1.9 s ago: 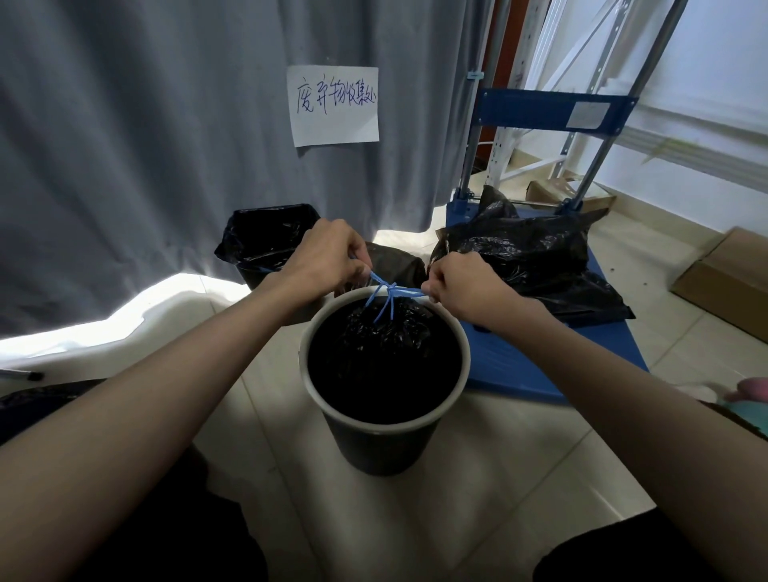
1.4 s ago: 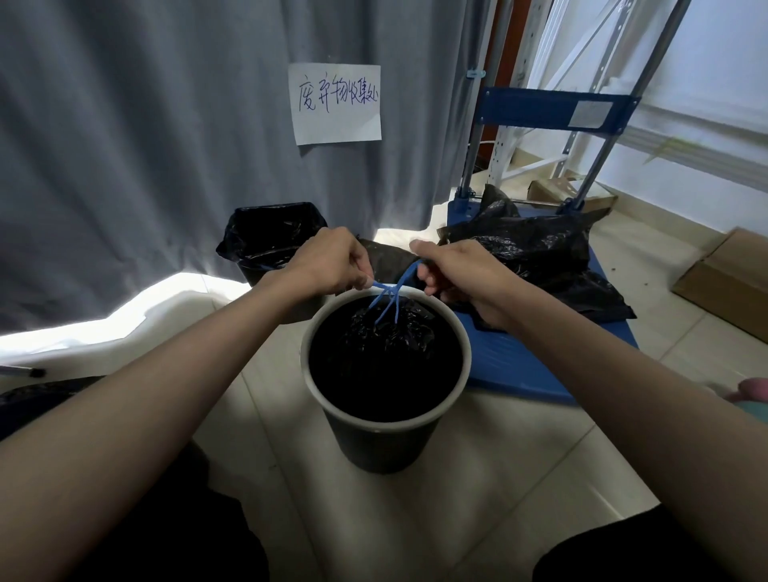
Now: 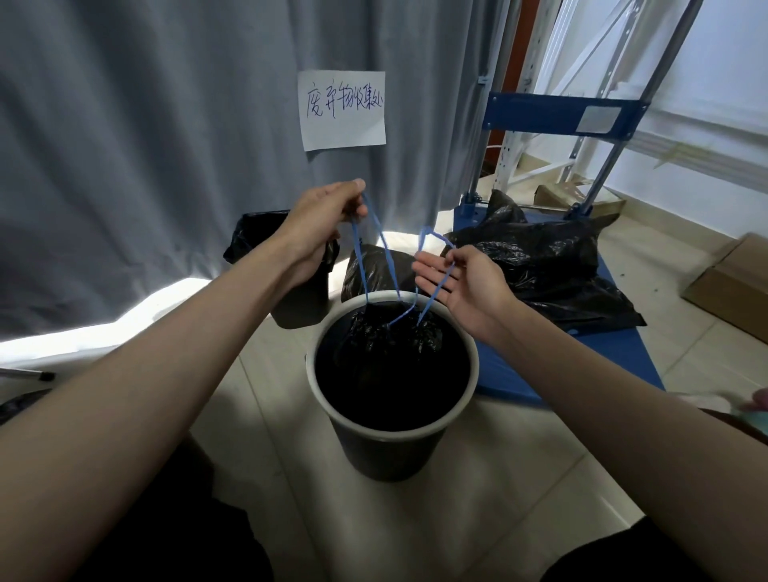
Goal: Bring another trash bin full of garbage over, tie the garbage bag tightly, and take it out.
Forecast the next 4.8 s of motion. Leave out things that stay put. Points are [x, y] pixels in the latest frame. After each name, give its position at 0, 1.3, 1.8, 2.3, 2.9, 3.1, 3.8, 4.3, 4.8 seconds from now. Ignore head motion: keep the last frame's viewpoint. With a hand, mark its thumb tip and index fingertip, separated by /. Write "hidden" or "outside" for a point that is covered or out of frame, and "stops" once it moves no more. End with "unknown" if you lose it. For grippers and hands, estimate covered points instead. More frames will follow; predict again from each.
left hand: [362, 183]/[365, 202] [404, 258]/[402, 244] [373, 254]/[366, 253] [403, 296]/[404, 273] [407, 278]/[401, 269] [416, 275]/[405, 271] [411, 296]/[411, 293] [385, 287]/[388, 289] [375, 282]/[379, 286]
right hand: [446, 260]/[443, 261] [407, 244]/[396, 265] [438, 253]/[423, 258] [409, 253]/[401, 269] [417, 253]/[405, 261] [416, 272]/[405, 266] [412, 295]/[411, 291] [396, 278]/[400, 277] [369, 297]/[383, 306]

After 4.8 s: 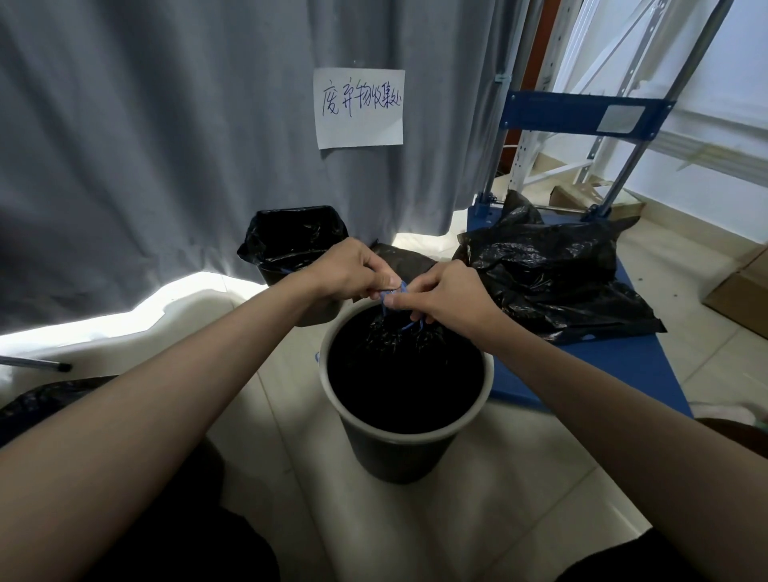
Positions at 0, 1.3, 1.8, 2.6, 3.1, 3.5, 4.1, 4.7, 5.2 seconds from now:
full black garbage bag with blue drawstring: [406, 362] [384, 369] [371, 375] [397, 367] [400, 368] [400, 367] [401, 371] stops
left hand: [391, 282]/[395, 286] [356, 280]/[365, 285] [374, 297]/[361, 297] [383, 316]/[375, 312] [394, 303]/[394, 292] [406, 305]/[399, 297] [394, 327]/[392, 311] [417, 325]/[409, 305] [417, 317]/[424, 307]
right hand: [385, 297]/[398, 306] [401, 393]/[431, 413] [392, 378]/[362, 371] [407, 302]/[393, 307] [398, 310]/[401, 312] [399, 307]/[396, 314] [409, 298]/[403, 303] [411, 293]/[410, 305] [419, 302]/[416, 304]

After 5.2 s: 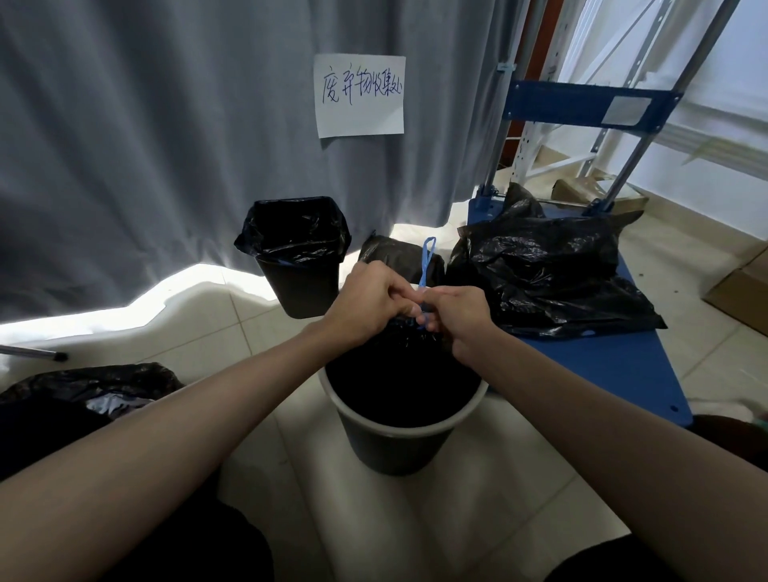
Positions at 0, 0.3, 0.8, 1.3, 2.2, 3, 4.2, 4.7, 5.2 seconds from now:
full black garbage bag with blue drawstring: [402, 366] [401, 367] [402, 369] [406, 373] [395, 366] [400, 367] [392, 369] [408, 360] [477, 242]
left hand: [416, 310]/[422, 300] [418, 308]/[431, 303] [416, 314]/[422, 307] [425, 308]/[420, 307] [394, 309]/[390, 318] [397, 307]/[402, 315] [386, 316]/[391, 313] [408, 324]/[405, 307] [393, 135]/[397, 135]
right hand: [418, 295]/[415, 297] [421, 297]/[417, 300] [426, 290]/[424, 293] [427, 301]/[418, 303] [396, 324]/[405, 318] [397, 315]/[406, 315] [394, 356]/[403, 321] [393, 279]/[416, 284] [414, 164]/[424, 154]

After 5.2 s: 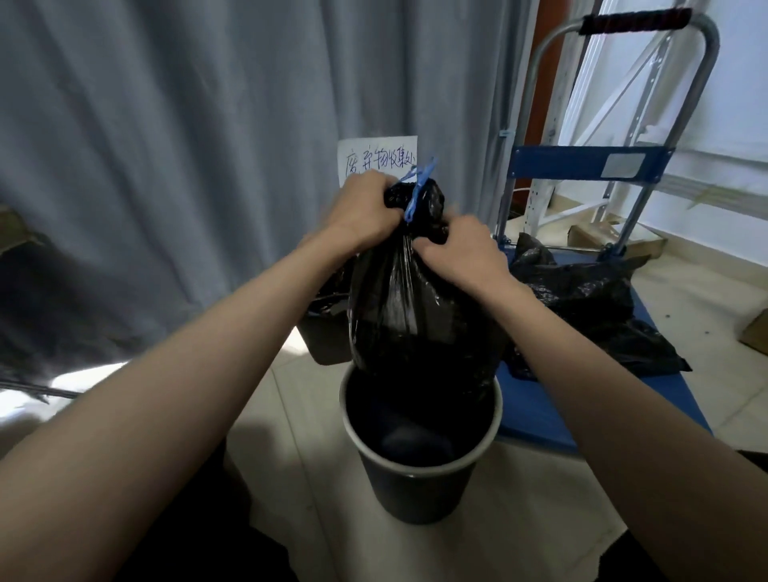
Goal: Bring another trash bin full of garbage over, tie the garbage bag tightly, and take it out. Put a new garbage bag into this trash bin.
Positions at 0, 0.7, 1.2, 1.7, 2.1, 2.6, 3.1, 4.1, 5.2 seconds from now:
full black garbage bag with blue drawstring: [422, 310] [409, 246] [406, 300] [401, 308] [300, 378] stops
empty black garbage bag: [588, 314] [588, 314] [588, 314] [588, 314] [588, 314] [565, 312] [563, 313] [485, 292] [400, 373]
left hand: [398, 212]/[401, 212] [388, 207]/[392, 205] [406, 303]/[409, 271] [392, 312]/[381, 303] [455, 309]/[444, 287] [531, 364]/[537, 327] [536, 322]/[537, 313] [425, 228]/[428, 225] [418, 399]/[418, 391]
right hand: [415, 234]/[425, 224] [439, 214]/[425, 204] [411, 295]/[414, 285] [414, 301]/[407, 300] [492, 309]/[487, 306] [560, 365]/[564, 343] [576, 363]/[578, 340] [504, 217]/[477, 203] [424, 369]/[412, 343]

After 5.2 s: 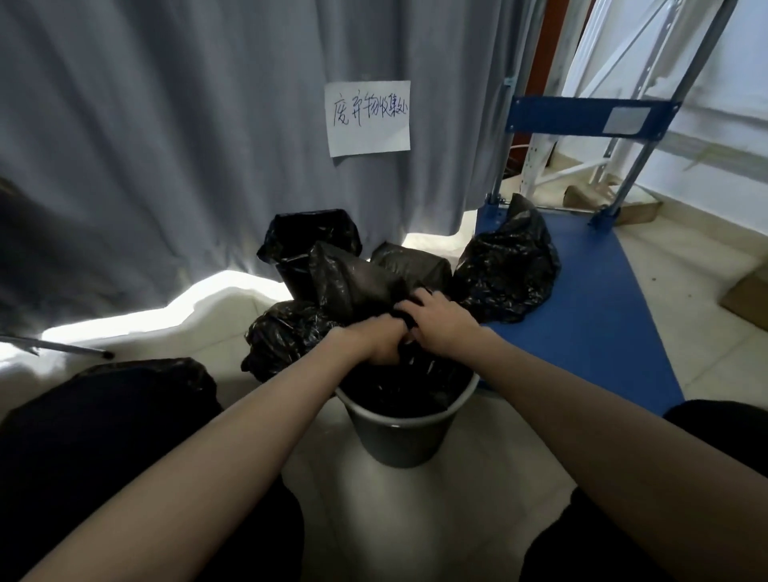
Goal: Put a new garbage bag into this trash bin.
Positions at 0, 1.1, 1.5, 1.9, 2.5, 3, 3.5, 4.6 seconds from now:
empty black garbage bag: [386, 330] [398, 360] [398, 344] [404, 349] [418, 342] [405, 338] [404, 346] [402, 356]
left hand: [402, 355]/[403, 347] [392, 356]/[393, 350] [374, 291]/[380, 284] [430, 295]/[413, 285] [414, 299]/[424, 283] [370, 300]/[371, 289] [373, 303]/[383, 293] [328, 376]/[335, 347]
right hand: [409, 326]/[398, 301] [412, 340]/[426, 344] [415, 302]/[424, 298] [426, 292]/[421, 294] [450, 284]/[438, 285] [442, 298]/[444, 290] [435, 299]/[441, 285] [478, 358]/[476, 357]

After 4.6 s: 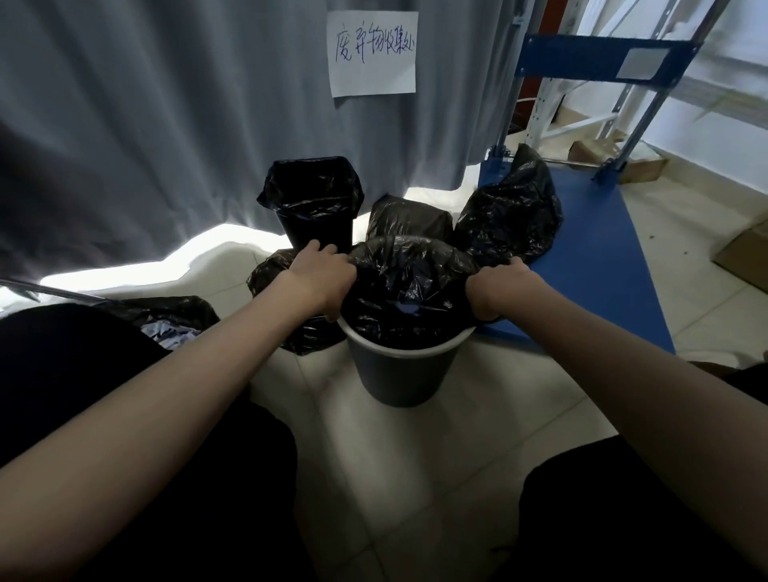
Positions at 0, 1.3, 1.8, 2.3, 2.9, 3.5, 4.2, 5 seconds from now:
left hand: [336, 310]/[342, 283] [349, 280]/[354, 274] [328, 273]/[330, 271] [387, 250]/[386, 239] [384, 330]/[385, 316] [412, 292]/[405, 285] [419, 240]/[415, 229] [397, 335]/[388, 314]
right hand: [482, 294]/[480, 295] [474, 289]/[482, 286] [470, 294]/[471, 278] [451, 268]/[449, 248] [417, 313]/[423, 304] [424, 296]/[427, 287] [444, 279]/[460, 247] [421, 317]/[426, 312]

